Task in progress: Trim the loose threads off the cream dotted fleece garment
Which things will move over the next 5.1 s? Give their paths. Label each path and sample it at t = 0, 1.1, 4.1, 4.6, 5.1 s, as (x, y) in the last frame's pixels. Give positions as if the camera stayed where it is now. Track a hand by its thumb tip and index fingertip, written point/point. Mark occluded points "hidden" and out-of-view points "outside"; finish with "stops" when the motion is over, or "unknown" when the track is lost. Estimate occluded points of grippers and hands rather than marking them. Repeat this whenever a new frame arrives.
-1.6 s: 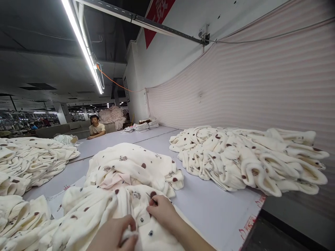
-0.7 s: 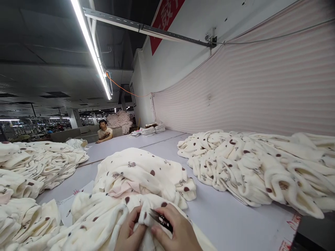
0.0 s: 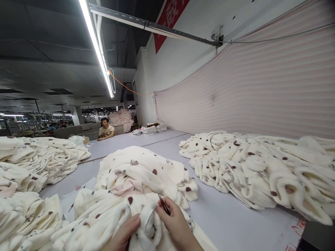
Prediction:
cream dotted fleece garment: (119, 220) (127, 224) (125, 247) (125, 234) (132, 224)
black thread snips: (164, 205) (166, 219) (167, 230) outside (164, 249)
right hand: (156, 206)/(158, 210) (162, 224)/(163, 218) (160, 226)/(158, 224) outside (171, 246)/(158, 230)

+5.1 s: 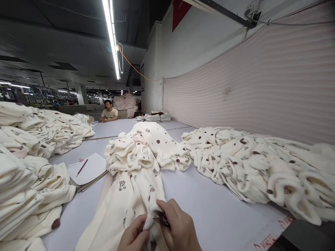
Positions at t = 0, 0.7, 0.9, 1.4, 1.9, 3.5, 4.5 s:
cream dotted fleece garment: (133, 195) (131, 197) (130, 197) (127, 202) (128, 204) (125, 201) (124, 202)
black thread snips: (161, 218) (157, 219) (159, 228) (170, 230) (159, 205) (150, 215) (152, 232)
right hand: (167, 217)/(157, 203) (157, 222)/(152, 217) (157, 231)/(152, 222) (159, 232)/(159, 218) (157, 207)/(157, 207) (157, 218)/(151, 215) (151, 235)/(147, 229)

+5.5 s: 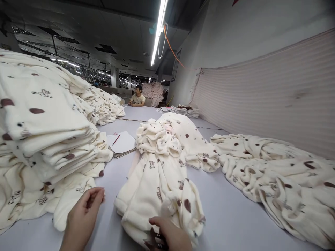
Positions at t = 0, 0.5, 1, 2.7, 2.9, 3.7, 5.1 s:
cream dotted fleece garment: (155, 181) (152, 183) (154, 181) (160, 178) (159, 175) (166, 177) (170, 180)
black thread snips: (160, 217) (148, 219) (153, 219) (189, 200) (184, 193) (204, 213) (217, 195)
left hand: (108, 194)/(107, 192) (133, 219)/(128, 218) (139, 219)/(132, 198) (162, 208)/(168, 201) (158, 195)/(165, 193) (148, 181)/(151, 178) (193, 213)/(193, 219)

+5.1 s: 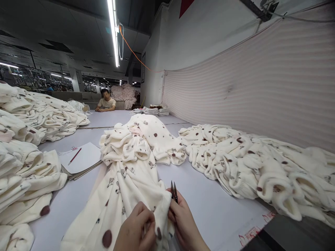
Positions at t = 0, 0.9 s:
left hand: (152, 222)/(153, 229) (123, 207)/(129, 219)

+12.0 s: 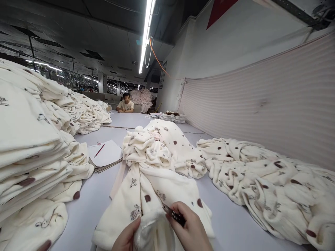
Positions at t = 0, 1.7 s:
cream dotted fleece garment: (152, 192) (150, 199)
black thread snips: (174, 215) (165, 216)
right hand: (169, 214)/(168, 217) (160, 213)/(154, 209)

